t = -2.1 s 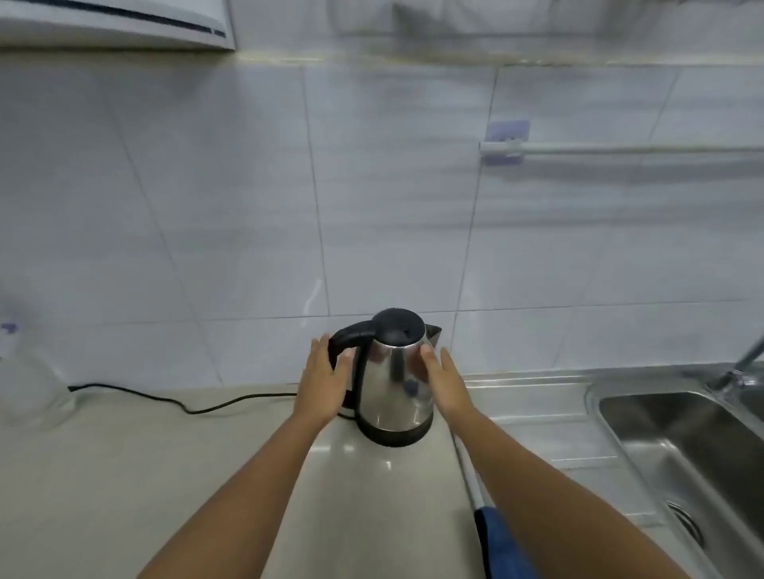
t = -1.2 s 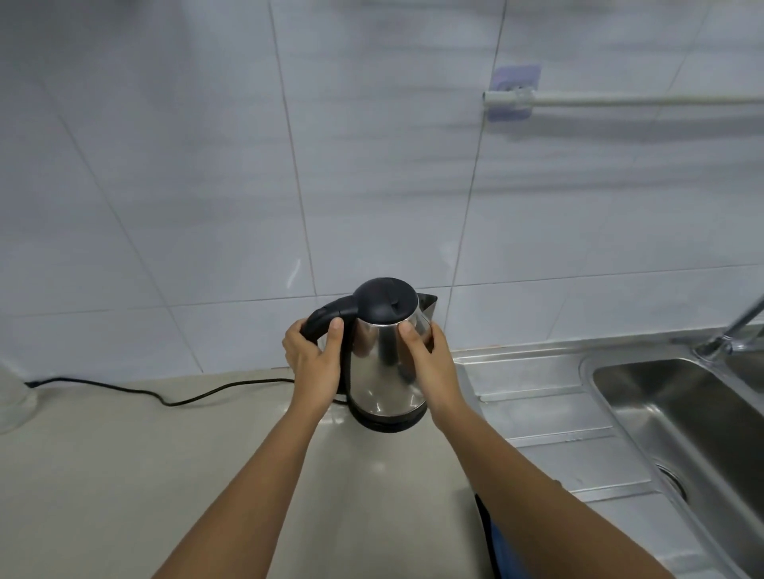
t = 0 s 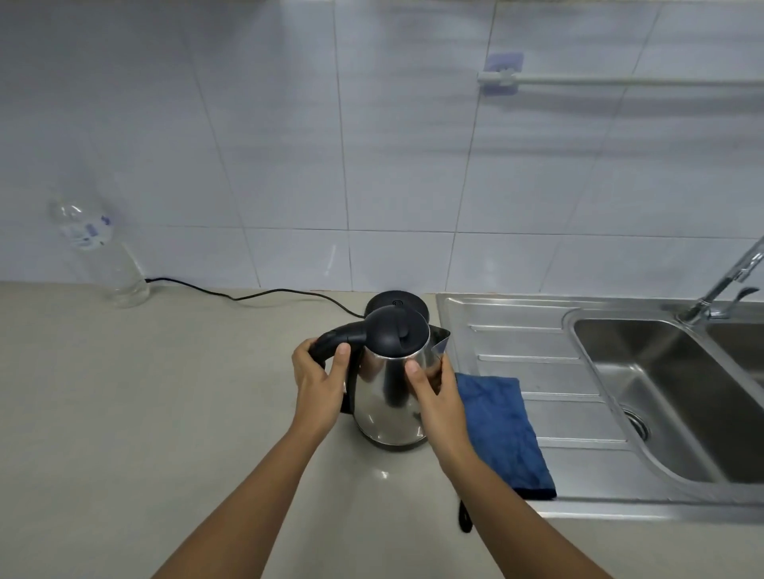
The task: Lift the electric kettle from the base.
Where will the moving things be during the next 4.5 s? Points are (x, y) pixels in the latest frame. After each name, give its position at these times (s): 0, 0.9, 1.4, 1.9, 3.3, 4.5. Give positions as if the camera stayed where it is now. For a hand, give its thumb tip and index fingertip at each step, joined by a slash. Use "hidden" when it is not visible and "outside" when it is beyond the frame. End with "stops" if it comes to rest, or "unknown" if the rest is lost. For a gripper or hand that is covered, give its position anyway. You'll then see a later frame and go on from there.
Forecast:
left hand: (342, 345)/(323, 340) (418, 328)/(392, 294) (421, 333)/(405, 307) (430, 326)/(403, 297) (336, 346)/(293, 313) (350, 351)/(344, 349)
right hand: (403, 360)/(425, 344) (401, 390)/(435, 351) (401, 393)/(439, 355) (400, 397)/(436, 356) (407, 400)/(436, 358) (398, 395)/(435, 356)

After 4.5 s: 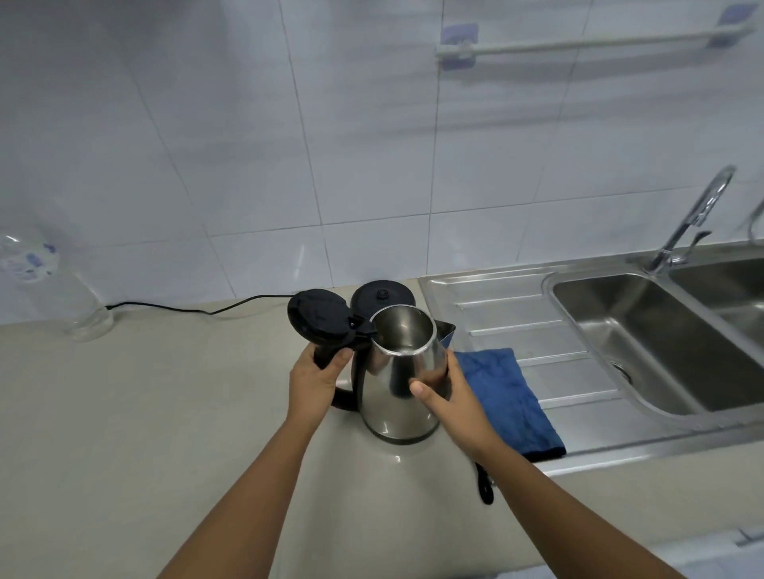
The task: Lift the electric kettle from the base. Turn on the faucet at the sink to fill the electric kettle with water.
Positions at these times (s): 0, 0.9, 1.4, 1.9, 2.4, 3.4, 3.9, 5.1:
stainless steel electric kettle: (400, 376) (609, 314) (746, 323) (715, 298) (681, 284) (680, 281) (669, 285) (664, 285)
chrome faucet lever: (696, 242) (696, 242) (696, 242) (696, 242) (704, 240) (707, 245) (729, 232) (729, 232)
left hand: (347, 348)/(341, 346) (566, 253)/(543, 270) (687, 273)/(675, 283) (662, 254)/(647, 271) (632, 246)/(626, 256) (638, 242)/(627, 250) (624, 246)/(618, 252) (623, 246)/(608, 261)
right hand: (406, 383)/(433, 339) (633, 308)/(646, 292) outside (749, 284)/(731, 286) (717, 241)/(723, 226) (718, 261)/(712, 240) (712, 262)/(705, 269) (665, 290)/(685, 274)

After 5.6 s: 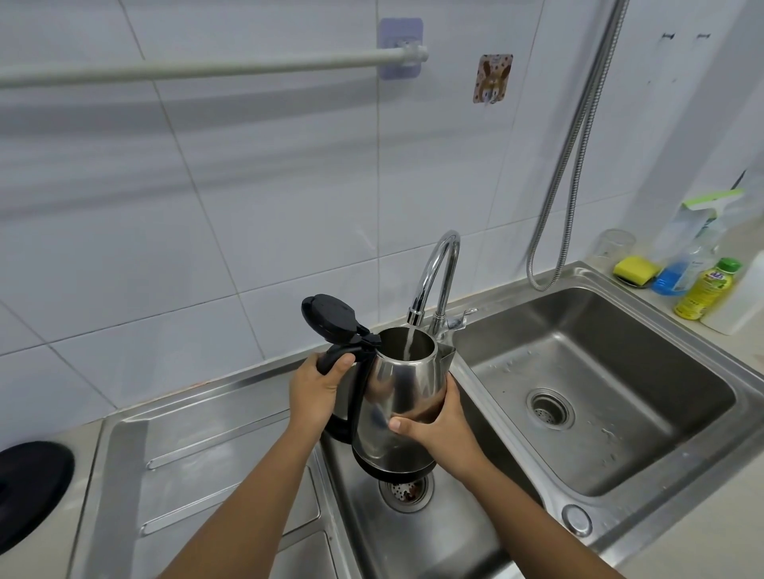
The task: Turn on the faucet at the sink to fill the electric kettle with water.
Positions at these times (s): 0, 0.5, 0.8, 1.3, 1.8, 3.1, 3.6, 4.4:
right hand: (386, 428)/(438, 367) (387, 425)/(438, 364) (402, 399)/(422, 370) (472, 335)/(477, 300) (467, 336)/(470, 304) (400, 401)/(429, 367) (400, 402)/(432, 367) (405, 405)/(435, 371)

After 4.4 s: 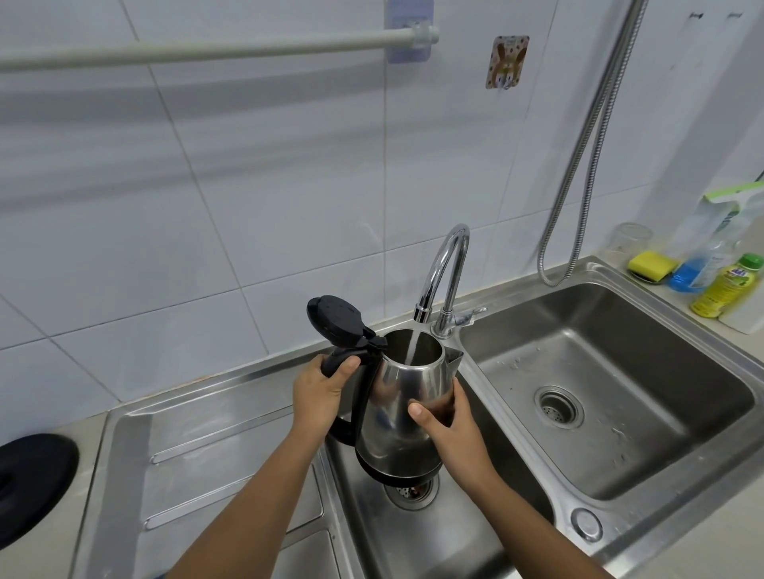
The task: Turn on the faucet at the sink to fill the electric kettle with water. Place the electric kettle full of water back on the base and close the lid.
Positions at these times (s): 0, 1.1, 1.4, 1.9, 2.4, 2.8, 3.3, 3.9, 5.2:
stainless steel electric kettle: (405, 406) (399, 402) (399, 403) (395, 401) (396, 415) (394, 456) (265, 539) outside outside
left hand: (352, 355)/(346, 366) (343, 353)/(338, 360) (342, 355)/(337, 364) (340, 355)/(335, 368) (339, 368)/(332, 382) (318, 402)/(311, 409) (143, 478)/(147, 494) outside outside
right hand: (408, 407)/(440, 370) (475, 357)/(492, 323) (485, 354)/(481, 307) (478, 333)/(477, 286) (448, 362)/(437, 359) (406, 467)/(419, 408) (273, 564)/(304, 475) outside outside

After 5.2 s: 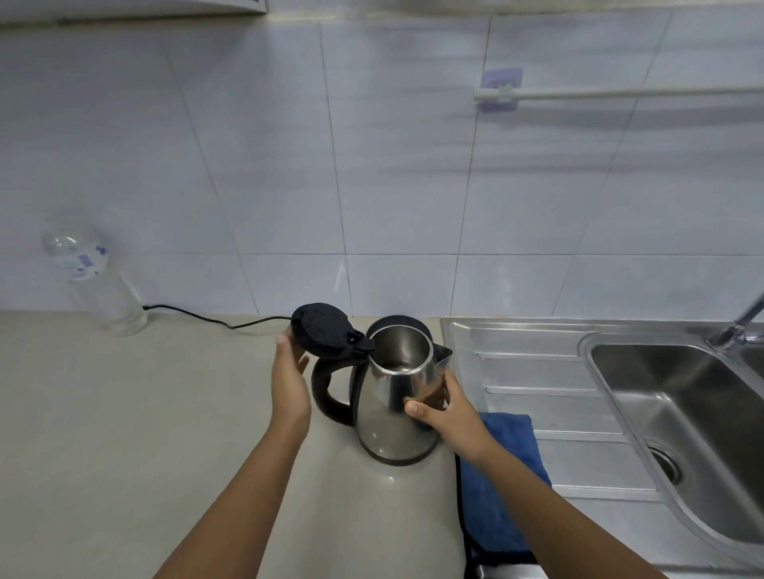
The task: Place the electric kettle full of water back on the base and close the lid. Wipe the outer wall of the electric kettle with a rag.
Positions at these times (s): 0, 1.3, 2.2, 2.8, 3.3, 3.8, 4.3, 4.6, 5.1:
blue rag with black trim: (501, 487) (501, 487) (501, 479) (437, 461) (426, 453) (408, 427) (402, 419) (452, 447) (444, 450)
left hand: (284, 334)/(313, 321) (403, 324)/(404, 325) (327, 328)/(341, 361) (326, 346)/(333, 374) (322, 347)/(330, 366) (329, 353)/(333, 368) (329, 349)/(333, 366) (326, 362)/(331, 365) (325, 361)/(329, 369)
right hand: (401, 406)/(425, 359) (403, 405)/(427, 359) (459, 465)/(498, 426) (436, 426)/(437, 421) (409, 474)/(420, 420) (418, 463)/(377, 439) (417, 444)/(373, 430) (455, 475)/(434, 435) (455, 407)/(442, 416)

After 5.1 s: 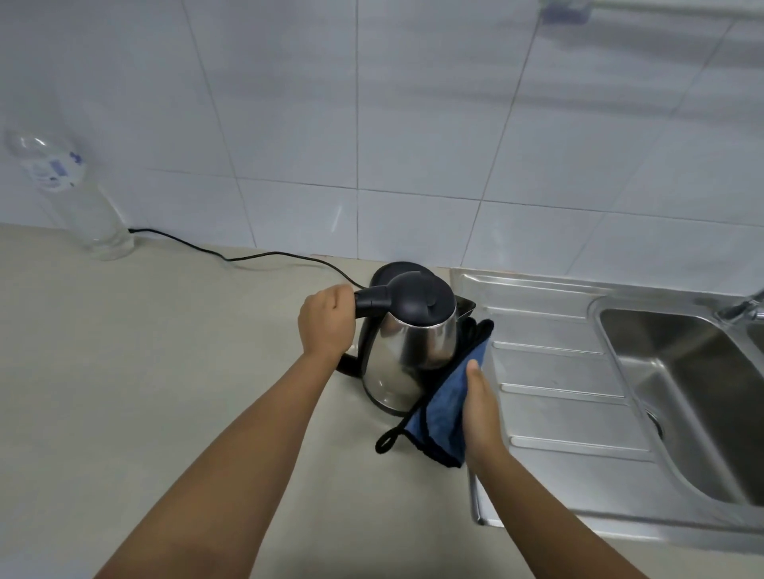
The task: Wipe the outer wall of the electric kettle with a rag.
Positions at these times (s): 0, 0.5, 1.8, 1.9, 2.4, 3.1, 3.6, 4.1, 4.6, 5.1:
stainless steel electric kettle: (409, 343) (411, 343) (400, 340) (393, 347) (376, 364) (392, 358) (404, 355) (401, 353) stops
blue rag with black trim: (448, 400) (474, 353) (461, 332) (458, 345) (435, 394) (443, 383) (478, 399) (441, 406) (443, 399) (431, 372)
left hand: (335, 303)/(339, 312) (336, 283)/(342, 302) (386, 306)/(361, 288) (375, 307)/(362, 290) (362, 278)/(388, 310) (407, 277)/(404, 295) (419, 279)/(414, 295) stops
right hand: (467, 361)/(450, 368) (467, 315)/(446, 330) (423, 286)/(408, 312) (421, 297)/(407, 321) (433, 357)/(416, 363) (447, 339)/(454, 322) (453, 342)/(438, 356) (439, 370)/(466, 360) (436, 426)/(414, 378) (441, 389)/(418, 359)

